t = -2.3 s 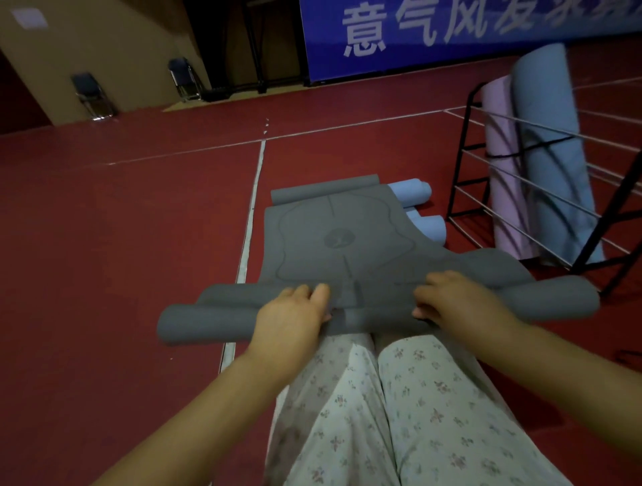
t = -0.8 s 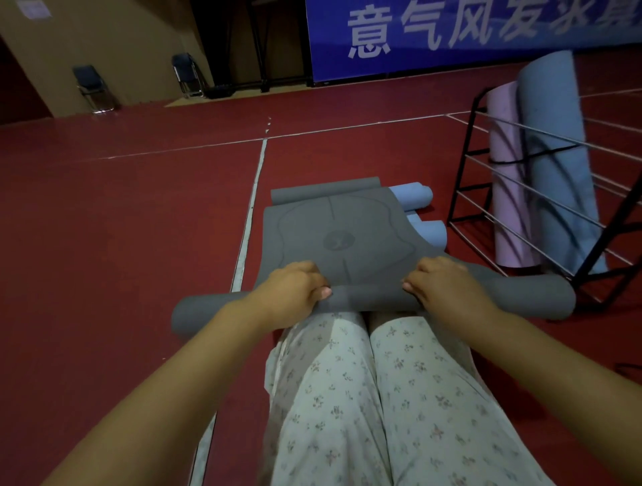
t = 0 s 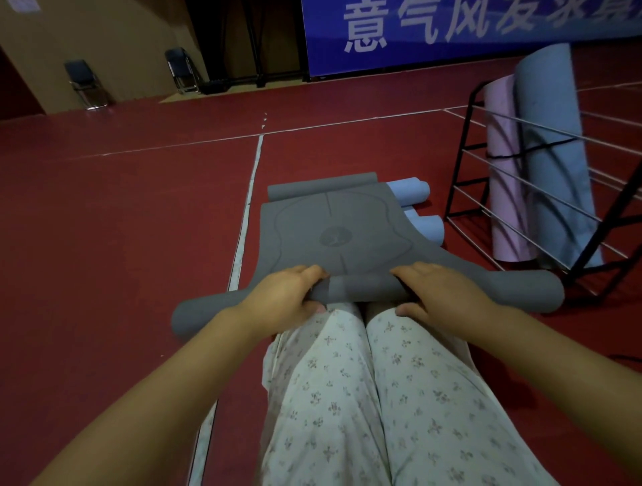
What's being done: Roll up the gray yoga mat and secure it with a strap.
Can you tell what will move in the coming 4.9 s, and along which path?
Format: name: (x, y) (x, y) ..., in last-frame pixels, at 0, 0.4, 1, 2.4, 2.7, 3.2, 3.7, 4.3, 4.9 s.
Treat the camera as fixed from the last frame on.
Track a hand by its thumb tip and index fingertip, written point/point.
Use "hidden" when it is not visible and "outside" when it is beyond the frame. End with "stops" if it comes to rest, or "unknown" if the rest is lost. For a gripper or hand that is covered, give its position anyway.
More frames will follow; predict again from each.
gray yoga mat: (359, 276) (365, 297) (373, 353) (367, 326) (368, 318) (367, 312) (365, 304) (363, 295) (362, 287)
left hand: (325, 304)/(327, 274) (323, 327)/(325, 299) (332, 424)/(336, 380) (317, 433)/(332, 386) (336, 410)/(349, 364) (358, 336)/(357, 302) (334, 394)/(335, 355) (362, 317)/(352, 301) (349, 342)/(343, 310)
right hand: (389, 298)/(385, 262) (413, 332)/(418, 307) (430, 421)/(409, 380) (395, 373)/(378, 330) (393, 366)/(377, 317) (391, 353)/(389, 312) (397, 345)/(393, 312) (401, 326)/(386, 309) (378, 322)/(374, 288)

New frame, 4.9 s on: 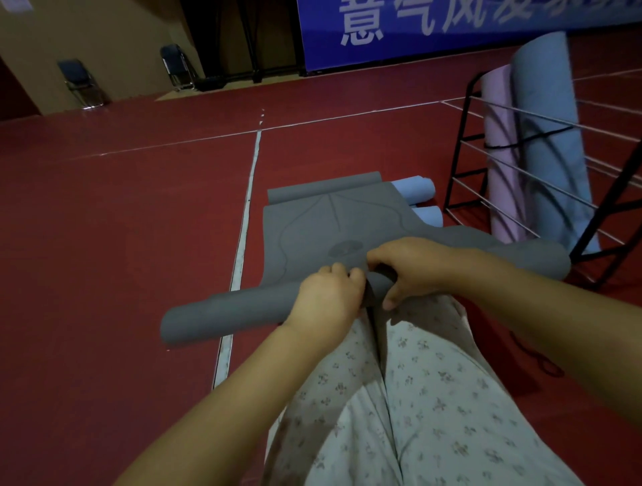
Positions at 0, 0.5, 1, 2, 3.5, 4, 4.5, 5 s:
gray yoga mat: (363, 275) (361, 267) (364, 266) (375, 354) (358, 316) (361, 303) (358, 296) (358, 289)
left hand: (352, 327)/(346, 296) (364, 286)/(355, 264) (351, 302)/(348, 254) (331, 444)/(337, 406) (361, 363)/(353, 334) (360, 331)/(362, 312) (357, 308)/(358, 292) (359, 310)/(347, 291)
right hand: (380, 307)/(375, 275) (390, 296)/(388, 260) (388, 294)/(382, 248) (418, 438)/(387, 367) (383, 387)/(376, 328) (371, 340)/(361, 290) (369, 333)/(358, 291) (383, 337)/(379, 293)

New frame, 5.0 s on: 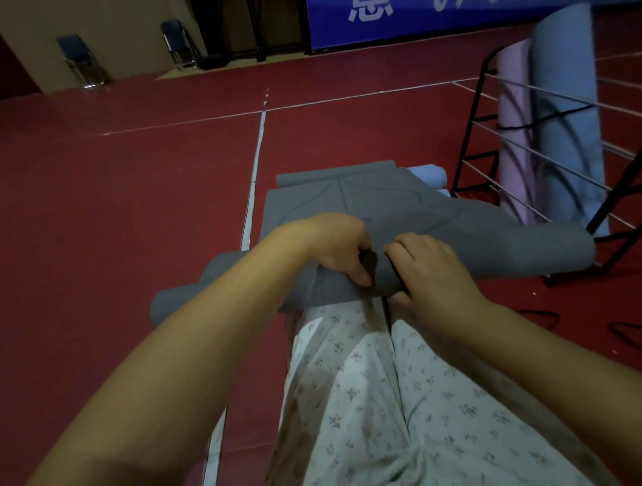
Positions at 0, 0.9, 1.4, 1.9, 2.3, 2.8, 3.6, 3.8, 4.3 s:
gray yoga mat: (371, 261) (365, 246) (364, 242) (390, 253) (400, 298) (402, 289) (400, 271) (399, 262) (395, 247)
left hand: (373, 280)/(360, 262) (351, 274)/(349, 249) (303, 291)/(325, 229) (321, 292)/(360, 237) (323, 376)/(368, 306) (363, 359)/(406, 298) (363, 376)/(372, 289) (364, 351)/(369, 277) (376, 277)/(384, 255)
right hand: (395, 307)/(392, 264) (396, 284)/(380, 234) (389, 260)/(376, 216) (467, 284)/(435, 236) (486, 353)/(452, 295) (466, 410)/(444, 316) (423, 320)/(405, 266) (422, 307)/(401, 244) (431, 302)/(414, 248)

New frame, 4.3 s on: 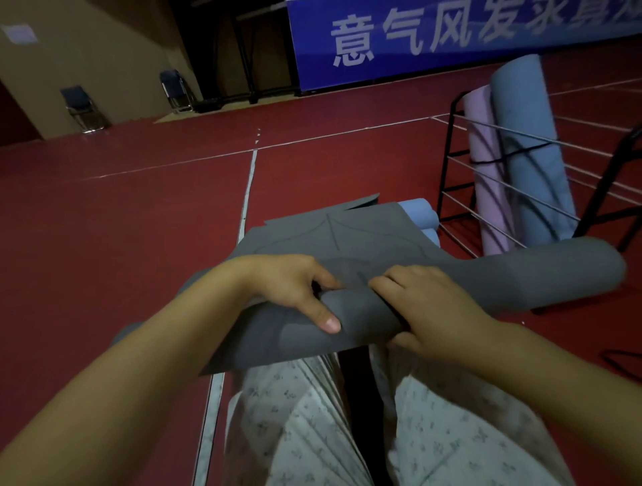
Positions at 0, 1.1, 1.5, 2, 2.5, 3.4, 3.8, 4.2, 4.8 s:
gray yoga mat: (361, 296) (358, 274) (354, 268) (358, 348) (353, 348) (357, 320) (357, 310) (352, 301) (347, 285)
left hand: (340, 329)/(351, 303) (344, 308)/(343, 251) (294, 326)/(308, 266) (278, 436)/(305, 368) (289, 442)/(312, 375) (317, 411)/(329, 331) (336, 352)/(351, 299) (326, 325)/(338, 279) (335, 322)/(336, 268)
right hand: (400, 350)/(380, 295) (397, 298)/(371, 243) (392, 294)/(371, 243) (444, 445)/(395, 344) (391, 462)/(358, 362) (360, 368)/(331, 308) (404, 394)/(371, 299) (373, 347)/(353, 275) (369, 314)/(366, 258)

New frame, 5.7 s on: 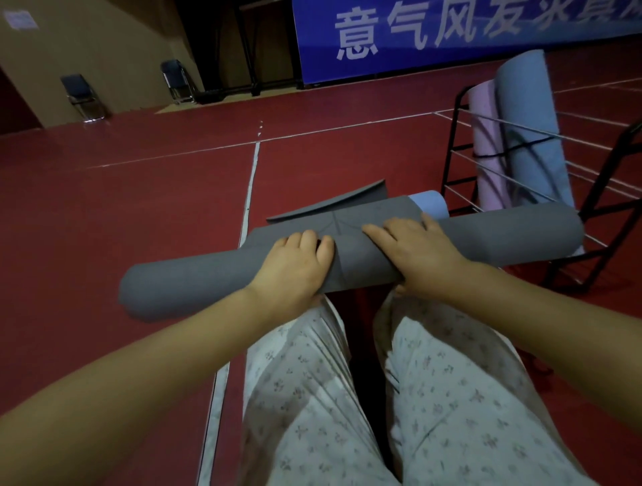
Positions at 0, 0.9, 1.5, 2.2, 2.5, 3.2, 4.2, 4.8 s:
gray yoga mat: (353, 257) (371, 340) (362, 316) (359, 301) (360, 295) (369, 273) (362, 252) (358, 242)
left hand: (307, 307)/(309, 250) (314, 420)/(325, 356) (321, 362)/(338, 320) (341, 336)/(347, 287) (338, 317)/(345, 273) (363, 313)/(357, 255) (344, 295)/(345, 231) (338, 272)/(335, 217)
right hand: (389, 284)/(363, 217) (431, 445)/(387, 328) (371, 373)/(347, 296) (387, 364)/(380, 283) (396, 356)/(383, 272) (390, 320)/(379, 245) (398, 277)/(385, 207) (404, 271)/(382, 207)

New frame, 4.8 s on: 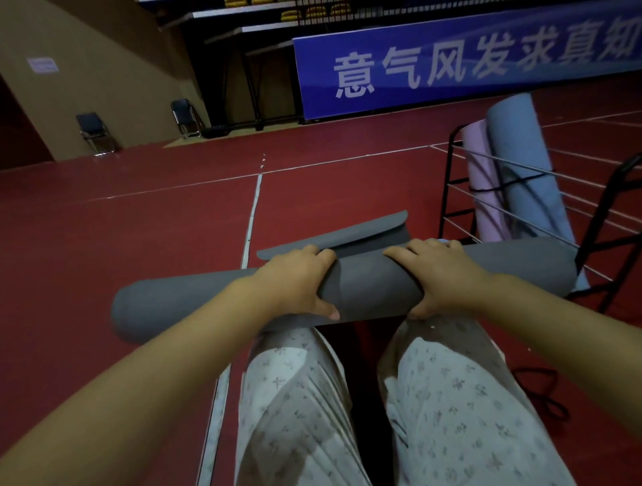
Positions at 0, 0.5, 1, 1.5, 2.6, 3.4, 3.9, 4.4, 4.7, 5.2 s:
gray yoga mat: (356, 285) (354, 286) (369, 408) (363, 391) (364, 349) (360, 321) (355, 305) (352, 297) (349, 286) (369, 407)
left hand: (336, 317)/(333, 259) (325, 318)/(322, 264) outside/(323, 392) (313, 448)/(332, 364) (336, 386)/(348, 314) (327, 371)/(336, 287) (327, 328)/(340, 273) (314, 337)/(327, 258) (310, 325)/(324, 250) outside/(328, 388)
right hand: (404, 315)/(380, 249) (406, 317)/(380, 246) outside/(412, 366) (438, 444)/(385, 332) (395, 355)/(370, 297) (373, 344)/(354, 285) (383, 344)/(362, 264) (380, 329)/(360, 257) (383, 320)/(364, 247) outside/(399, 368)

